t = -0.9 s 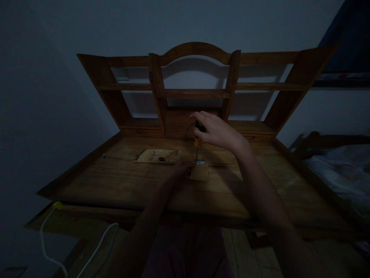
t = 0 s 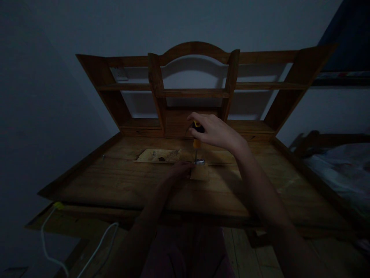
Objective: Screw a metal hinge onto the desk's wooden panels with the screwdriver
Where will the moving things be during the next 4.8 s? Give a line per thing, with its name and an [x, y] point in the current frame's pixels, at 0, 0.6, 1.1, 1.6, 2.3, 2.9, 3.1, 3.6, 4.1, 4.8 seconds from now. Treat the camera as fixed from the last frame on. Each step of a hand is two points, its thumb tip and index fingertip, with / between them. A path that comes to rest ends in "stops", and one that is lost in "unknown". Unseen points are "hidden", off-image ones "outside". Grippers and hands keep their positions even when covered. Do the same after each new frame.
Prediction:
yellow and black screwdriver: [197, 139] [196, 139] [196, 139] [196, 139] [197, 139] [198, 139] [197, 139] [197, 139] [196, 138] [201, 130]
right hand: [193, 130]/[189, 122] [191, 128]/[191, 119] [191, 131]/[188, 118] [194, 131]/[187, 119] [195, 131]/[190, 123] [196, 131]/[190, 123] [193, 129]/[192, 123] [192, 132]/[191, 121] [193, 131]/[187, 118] [199, 117]/[195, 110]

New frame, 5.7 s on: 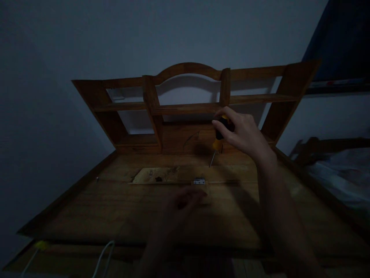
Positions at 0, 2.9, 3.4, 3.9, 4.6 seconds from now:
yellow and black screwdriver: [219, 139] hidden hidden hidden [234, 168]
small metal screw: [97, 178] hidden [194, 166] [201, 177] [203, 181]

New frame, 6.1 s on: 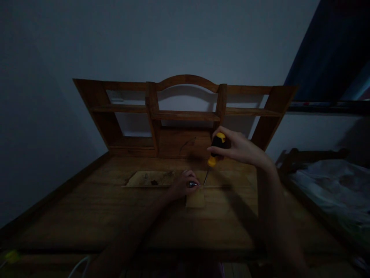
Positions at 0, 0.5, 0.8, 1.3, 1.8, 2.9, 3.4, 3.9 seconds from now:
yellow and black screwdriver: [214, 156] [207, 158] [207, 159] stops
left hand: [199, 186]/[199, 185] [199, 186]/[200, 185] [199, 187]/[198, 185] [199, 187]/[199, 185] [199, 187]/[198, 185] [189, 182]/[191, 172] [185, 195]/[190, 187] [187, 197]/[190, 198]
right hand: [211, 149]/[215, 142] [203, 156]/[206, 147] [203, 156]/[207, 148] [202, 156]/[207, 148] [199, 157]/[204, 149] [202, 149]/[200, 145] [204, 147]/[203, 145] [207, 151]/[199, 141]

